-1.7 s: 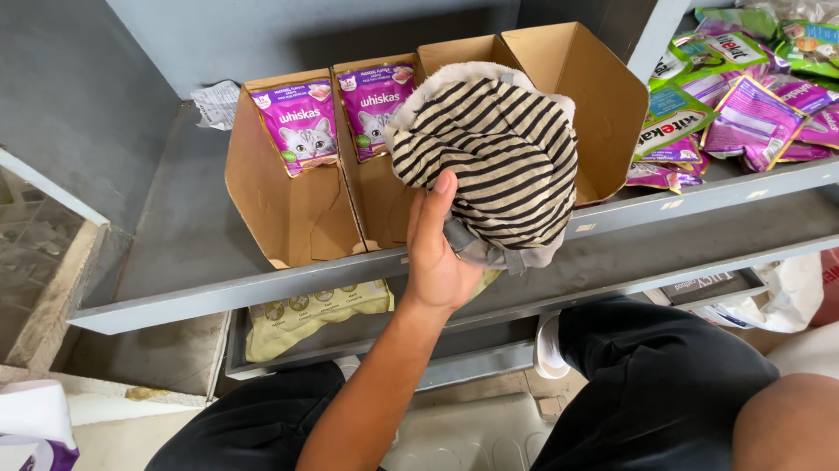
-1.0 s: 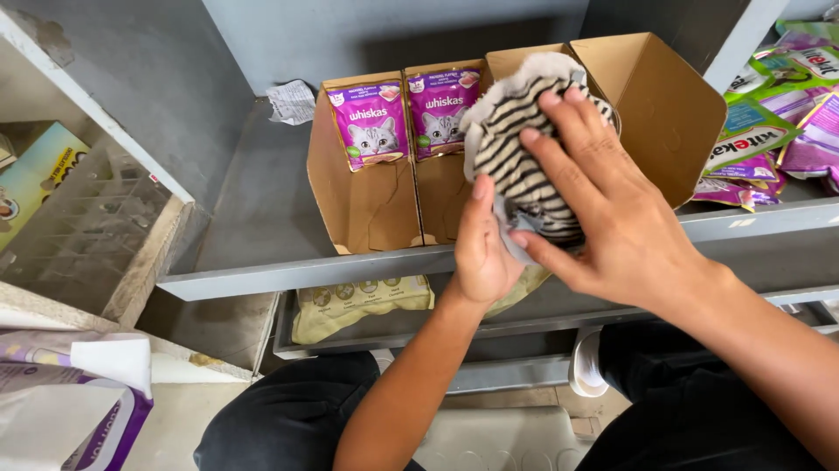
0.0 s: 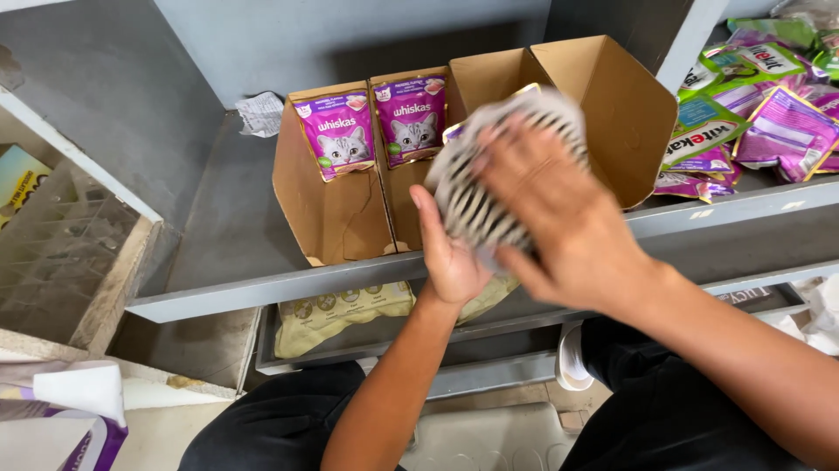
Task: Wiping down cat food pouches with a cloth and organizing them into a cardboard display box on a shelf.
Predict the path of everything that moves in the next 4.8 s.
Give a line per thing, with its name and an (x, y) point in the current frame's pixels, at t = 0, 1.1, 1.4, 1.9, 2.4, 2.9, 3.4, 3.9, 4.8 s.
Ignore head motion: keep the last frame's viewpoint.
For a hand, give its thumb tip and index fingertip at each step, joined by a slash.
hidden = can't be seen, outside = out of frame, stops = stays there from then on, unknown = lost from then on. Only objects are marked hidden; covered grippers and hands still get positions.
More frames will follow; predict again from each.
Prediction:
black and white striped cloth: (505, 177) (499, 184) (486, 209) (514, 182) (497, 195) (500, 203) (507, 171) (489, 201) (503, 199)
purple Whiskas cat food pouch: (505, 150) (510, 159) (498, 148) (502, 152) (497, 159) (485, 157) (489, 185) (504, 173) (478, 155)
left hand: (416, 194)/(482, 153) (414, 196)/(484, 159) (402, 193)/(473, 163) (411, 193)/(482, 148) (402, 188)/(479, 146) (434, 180)/(473, 163) (410, 180)/(487, 143) (415, 190)/(497, 119) (424, 168)/(476, 154)
right hand: (497, 247)/(479, 158) (503, 246)/(477, 163) (492, 272)/(465, 197) (502, 247)/(499, 161) (505, 255)/(486, 178) (490, 272)/(476, 189) (502, 232)/(491, 153) (491, 276)/(457, 205) (496, 269)/(483, 183)

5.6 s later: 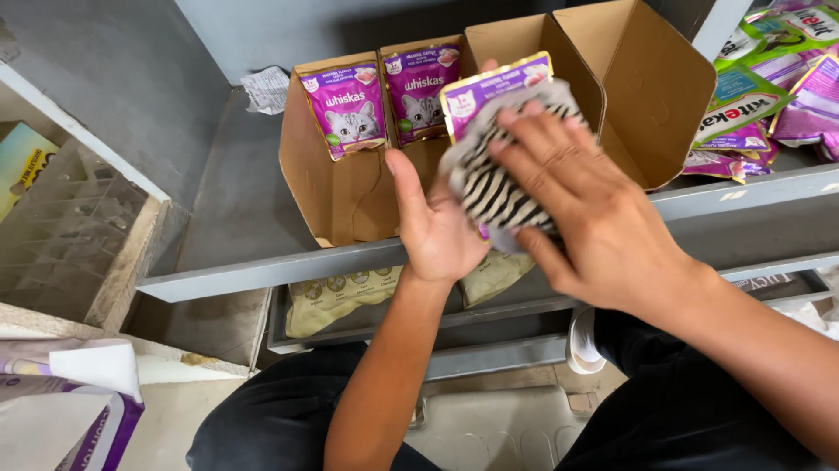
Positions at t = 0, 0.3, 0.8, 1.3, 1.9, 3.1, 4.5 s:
black and white striped cloth: (511, 164) (517, 165) (504, 196) (522, 166) (503, 165) (502, 227) (515, 183)
purple Whiskas cat food pouch: (506, 136) (522, 138) (490, 128) (483, 133) (489, 125) (454, 125) (459, 119)
left hand: (392, 159)/(493, 124) (413, 158)/(505, 124) (382, 147)/(470, 70) (415, 147)/(470, 98) (404, 144)/(491, 125) (390, 126)/(443, 56) (401, 127)/(433, 54)
right hand: (525, 231)/(496, 141) (518, 238)/(489, 146) (510, 271)/(470, 193) (523, 233)/(502, 143) (510, 239)/(474, 159) (511, 293)/(468, 225) (524, 250)/(481, 180)

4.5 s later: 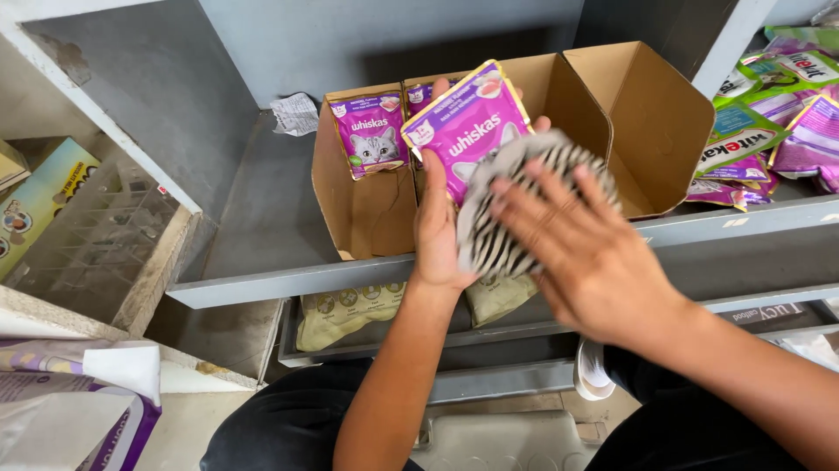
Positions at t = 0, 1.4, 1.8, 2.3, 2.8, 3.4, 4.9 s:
black and white striped cloth: (531, 207) (556, 197) (530, 229) (545, 171) (523, 203) (526, 207) (520, 211)
purple Whiskas cat food pouch: (480, 147) (515, 155) (517, 165) (539, 181) (539, 172) (513, 158) (467, 147)
left hand: (427, 152)/(457, 89) (471, 159)/(511, 101) (446, 165)/(511, 99) (437, 185)/(540, 151) (434, 186)/(539, 112) (413, 169)/(500, 98) (411, 153)/(454, 84)
right hand: (538, 270)/(499, 203) (546, 268)/(533, 180) (530, 298)/(491, 227) (545, 236)/(529, 148) (520, 285)/(485, 210) (522, 281)/(490, 206) (527, 276)/(506, 195)

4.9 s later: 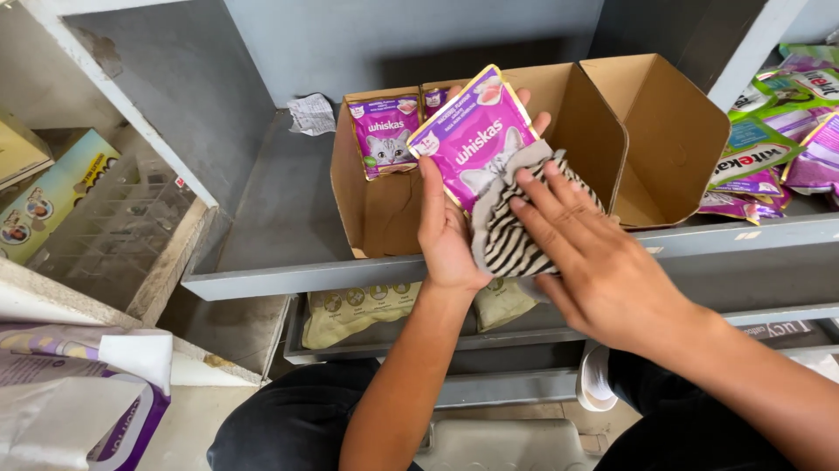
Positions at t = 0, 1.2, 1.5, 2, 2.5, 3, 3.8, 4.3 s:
black and white striped cloth: (532, 216) (556, 205) (619, 205) (656, 175) (567, 174) (533, 202) (548, 174) (552, 173)
purple Whiskas cat food pouch: (482, 152) (547, 158) (550, 147) (537, 170) (537, 170) (543, 175) (523, 166) (530, 168)
left hand: (427, 155)/(471, 90) (443, 190)/(539, 154) (516, 176)/(477, 101) (481, 166)/(523, 136) (439, 185)/(526, 144) (444, 197)/(515, 127) (430, 190)/(506, 134) (427, 190)/(520, 145)
right hand: (537, 280)/(519, 199) (521, 265)/(556, 160) (592, 210)/(595, 161) (693, 143)/(674, 113) (554, 227)/(551, 150) (521, 271)/(501, 198) (522, 226)/(529, 153) (537, 231)/(529, 156)

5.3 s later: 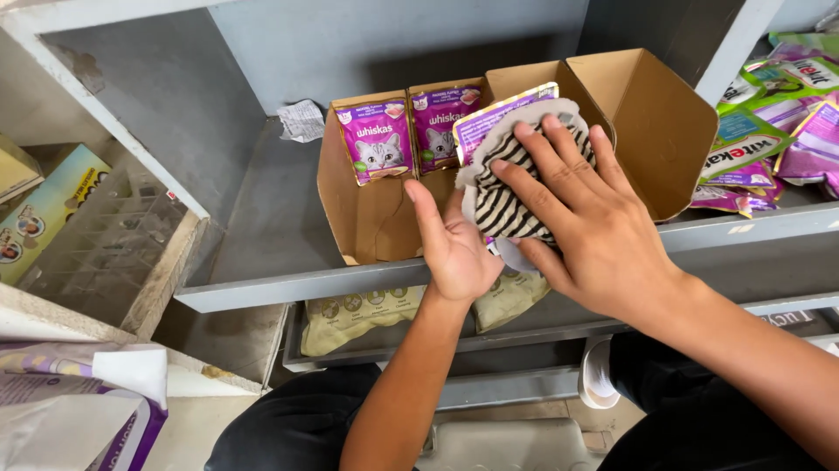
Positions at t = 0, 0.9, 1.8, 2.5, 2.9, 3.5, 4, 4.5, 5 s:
black and white striped cloth: (527, 183) (524, 181) (523, 198) (532, 174) (536, 199) (534, 175) (530, 190) (518, 191) (517, 215)
purple Whiskas cat food pouch: (516, 160) (533, 168) (530, 165) (513, 165) (502, 164) (502, 167) (521, 169) (495, 155) (500, 158)
left hand: (409, 191)/(498, 152) (436, 189)/(504, 146) (436, 186)/(517, 157) (418, 177)/(496, 117) (413, 182)/(493, 135) (410, 179)/(493, 120) (421, 175)/(518, 140) (398, 182)/(478, 148) (404, 187)/(479, 152)
right hand: (522, 244)/(503, 162) (522, 246)/(499, 168) (516, 264)/(488, 191) (536, 235)/(511, 153) (525, 258)/(512, 175) (535, 229)/(515, 149) (526, 256)/(496, 177) (520, 256)/(491, 183) (518, 282)/(487, 213)

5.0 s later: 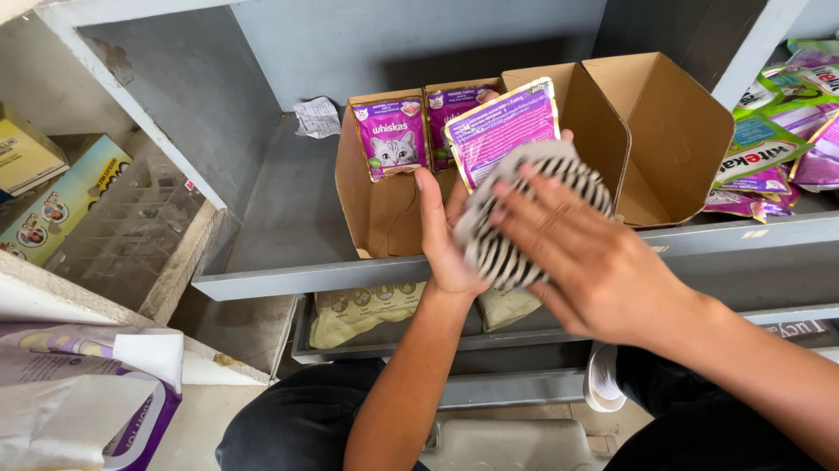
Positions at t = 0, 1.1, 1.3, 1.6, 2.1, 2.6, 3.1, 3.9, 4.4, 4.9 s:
black and white striped cloth: (531, 213) (528, 206) (529, 211) (529, 209) (520, 224) (529, 201) (533, 227) (553, 209) (533, 212) (583, 160)
purple Whiskas cat food pouch: (514, 157) (520, 159) (520, 164) (498, 154) (496, 150) (508, 152) (514, 157) (473, 148) (473, 142) (481, 152)
left hand: (417, 185)/(494, 150) (416, 180)/(516, 152) (419, 184)/(510, 156) (397, 181)/(483, 138) (396, 178)/(480, 117) (408, 185)/(496, 143) (434, 177)/(514, 126) (428, 162)/(469, 100) (429, 159)/(475, 97) (444, 156)/(496, 105)
right hand: (531, 281)/(501, 211) (527, 274)/(500, 197) (523, 280)/(495, 211) (524, 277)/(502, 201) (520, 290)/(493, 218) (533, 272)/(512, 192) (541, 299)/(509, 229) (544, 275)/(527, 202) (540, 279)/(508, 208) (574, 220)/(570, 148)

